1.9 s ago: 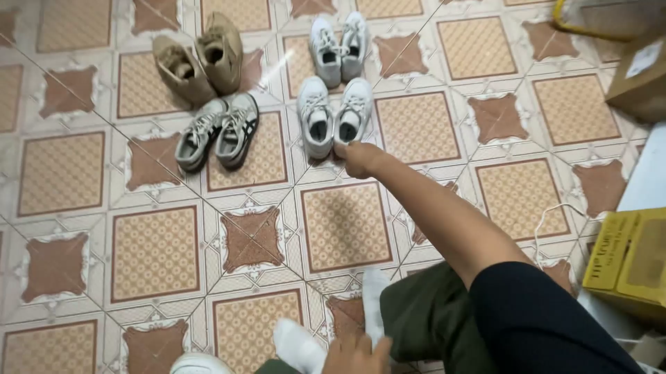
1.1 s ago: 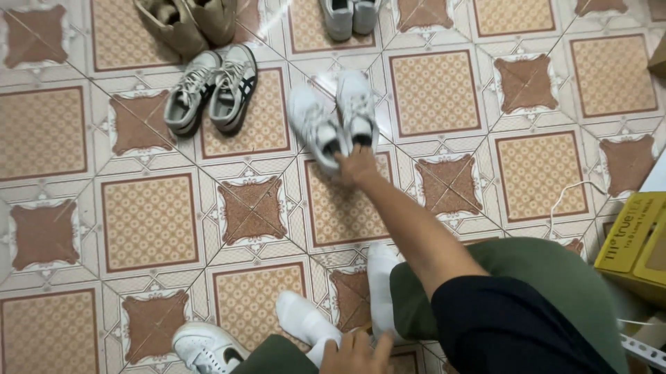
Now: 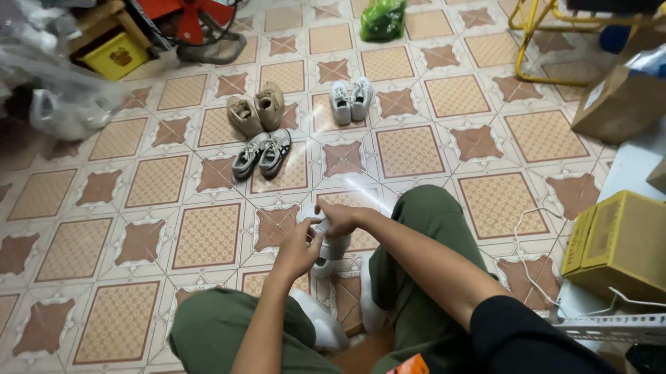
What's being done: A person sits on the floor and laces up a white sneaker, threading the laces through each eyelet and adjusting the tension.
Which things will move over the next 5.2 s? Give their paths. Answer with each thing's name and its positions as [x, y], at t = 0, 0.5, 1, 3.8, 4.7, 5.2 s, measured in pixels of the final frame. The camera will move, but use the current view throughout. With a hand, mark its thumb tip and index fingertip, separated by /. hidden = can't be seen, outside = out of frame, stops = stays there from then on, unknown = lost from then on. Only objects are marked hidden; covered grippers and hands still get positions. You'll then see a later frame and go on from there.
white sneaker: [335, 239] [320, 197] [296, 249] [334, 257] [311, 240] [313, 238]
left hand: [320, 237]/[320, 223] [321, 248]/[322, 231] [313, 306]/[312, 295] [327, 309]/[314, 260] [312, 273]/[299, 251] [309, 271]/[306, 264]
right hand: [328, 236]/[322, 215] [328, 244]/[317, 227] [329, 303]/[320, 290] unknown

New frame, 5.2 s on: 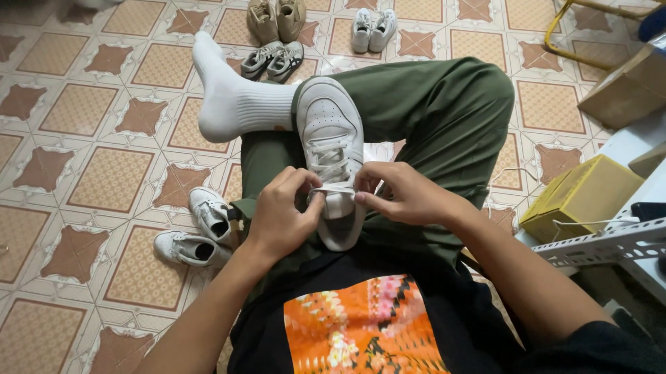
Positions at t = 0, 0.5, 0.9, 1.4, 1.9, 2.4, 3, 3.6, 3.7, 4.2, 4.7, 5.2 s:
white sneaker: [332, 161] [332, 162] [331, 162] [329, 160] [328, 163] [262, 224] [317, 179] [327, 195] [324, 199] [314, 164] [318, 165] [320, 158]
left hand: [320, 196]/[318, 189] [323, 196]/[320, 191] [330, 201]/[328, 196] [331, 206]/[329, 192] [328, 211]/[330, 205] [287, 255]/[280, 248] [319, 195]/[312, 201] [336, 226]/[324, 229] [336, 233]/[324, 239] [345, 216]/[341, 228] [309, 180]/[300, 171] [302, 175]/[294, 188]
right hand: [361, 196]/[360, 192] [361, 197]/[360, 190] [366, 199]/[363, 191] [366, 202]/[360, 196] [355, 228]/[352, 195] [372, 277]/[356, 244] [343, 234]/[343, 195] [349, 248]/[336, 185] [346, 255]/[337, 189] [360, 216]/[346, 163] [356, 214]/[351, 157] [355, 212]/[362, 171]

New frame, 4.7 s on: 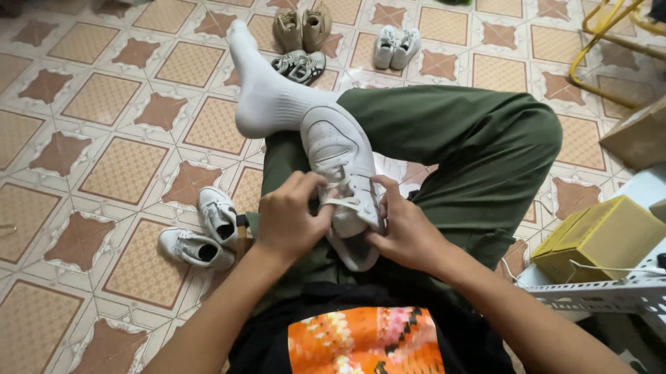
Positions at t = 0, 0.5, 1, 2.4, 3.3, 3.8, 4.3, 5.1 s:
white sneaker: [341, 182] [344, 174] [373, 180] [382, 171] [384, 169] [384, 176] stops
left hand: [332, 196]/[325, 187] [326, 190]/[315, 202] [352, 193]/[340, 204] [328, 135]/[340, 136] [303, 97]/[324, 77] [275, 90]/[306, 66] [253, 42]/[258, 84] [258, 122]/[272, 118]
right hand: [373, 233]/[373, 176] [372, 231]/[383, 191] [379, 238]/[396, 213] [372, 220]/[386, 232] [379, 227]/[393, 236] [379, 232]/[394, 241] [380, 232]/[396, 240] [381, 227]/[394, 233]

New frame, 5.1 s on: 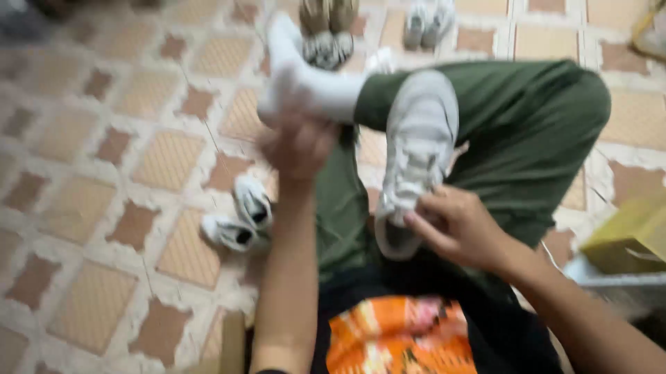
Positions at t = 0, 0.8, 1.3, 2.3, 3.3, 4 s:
white sneaker: [417, 163] [424, 157] [424, 150] [424, 151] [420, 195] [399, 223]
left hand: [285, 104]/[299, 99] [361, 117]/[370, 73] [380, 172]/[386, 89] [413, 225]/[407, 183] [387, 207]/[393, 185] [382, 219]/[387, 199]
right hand: [410, 214]/[423, 221] [415, 219]/[434, 228] [412, 215]/[425, 216] [413, 194]/[417, 208] [420, 198]/[427, 176] [421, 214]/[421, 204]

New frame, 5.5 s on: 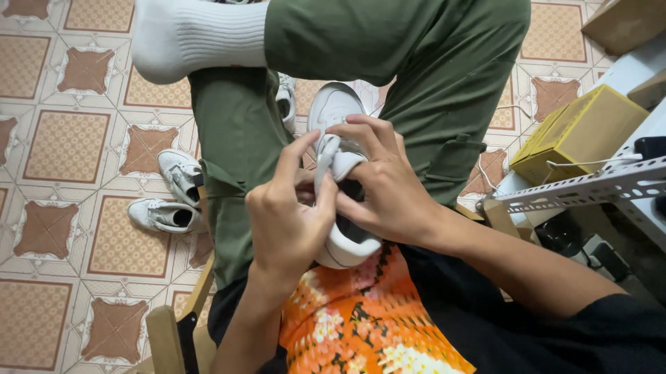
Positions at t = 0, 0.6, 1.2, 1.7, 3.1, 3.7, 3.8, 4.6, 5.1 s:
white sneaker: [342, 168] [338, 165] [336, 167] [333, 170] [330, 97] [326, 99] [326, 100] [331, 93] [327, 96]
left hand: [324, 181]/[314, 133] [316, 180]/[312, 134] [317, 179]/[314, 135] [312, 179]/[308, 133] [290, 146]/[305, 148] [339, 163]/[325, 147] [338, 163]/[331, 149] [352, 141]/[346, 135] [341, 160]/[343, 145]
right hand: [335, 196]/[327, 175] [355, 174]/[345, 182] [350, 224]/[350, 203] [368, 220]/[366, 225] [358, 169]/[359, 124] [358, 166]/[362, 122] [359, 168]/[363, 121] [363, 156]/[366, 114] [361, 167]/[358, 125]

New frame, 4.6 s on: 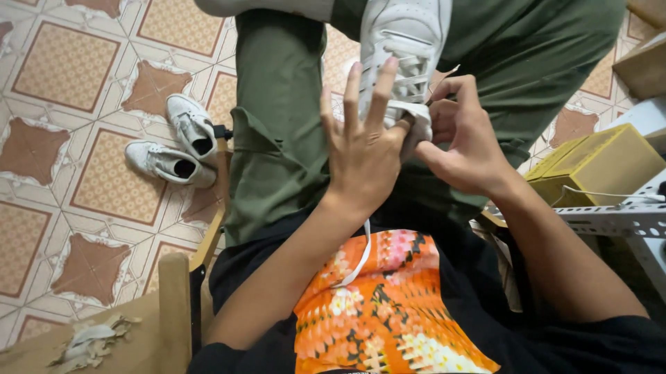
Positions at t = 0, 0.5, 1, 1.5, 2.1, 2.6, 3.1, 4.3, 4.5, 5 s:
white sneaker: [404, 71] [401, 72] [396, 80] [404, 77] [400, 81] [402, 82] [400, 84] [418, 74] stops
left hand: [408, 126]/[403, 118] [398, 142]/[404, 127] [403, 157]/[387, 167] [399, 175]/[363, 200] [379, 146]/[363, 163] [383, 136]/[375, 105] [372, 127]/[376, 109] [421, 146]/[406, 134] [414, 146]/[405, 134] [409, 147]/[401, 137]
right hand: [420, 143]/[436, 100] [414, 153]/[424, 110] [409, 159]/[415, 114] [414, 159]/[418, 118] [411, 154]/[420, 125] [407, 136]/[410, 118] [417, 128]/[414, 127] [429, 121]/[418, 130] [438, 115]/[426, 124] [413, 146]/[418, 137]

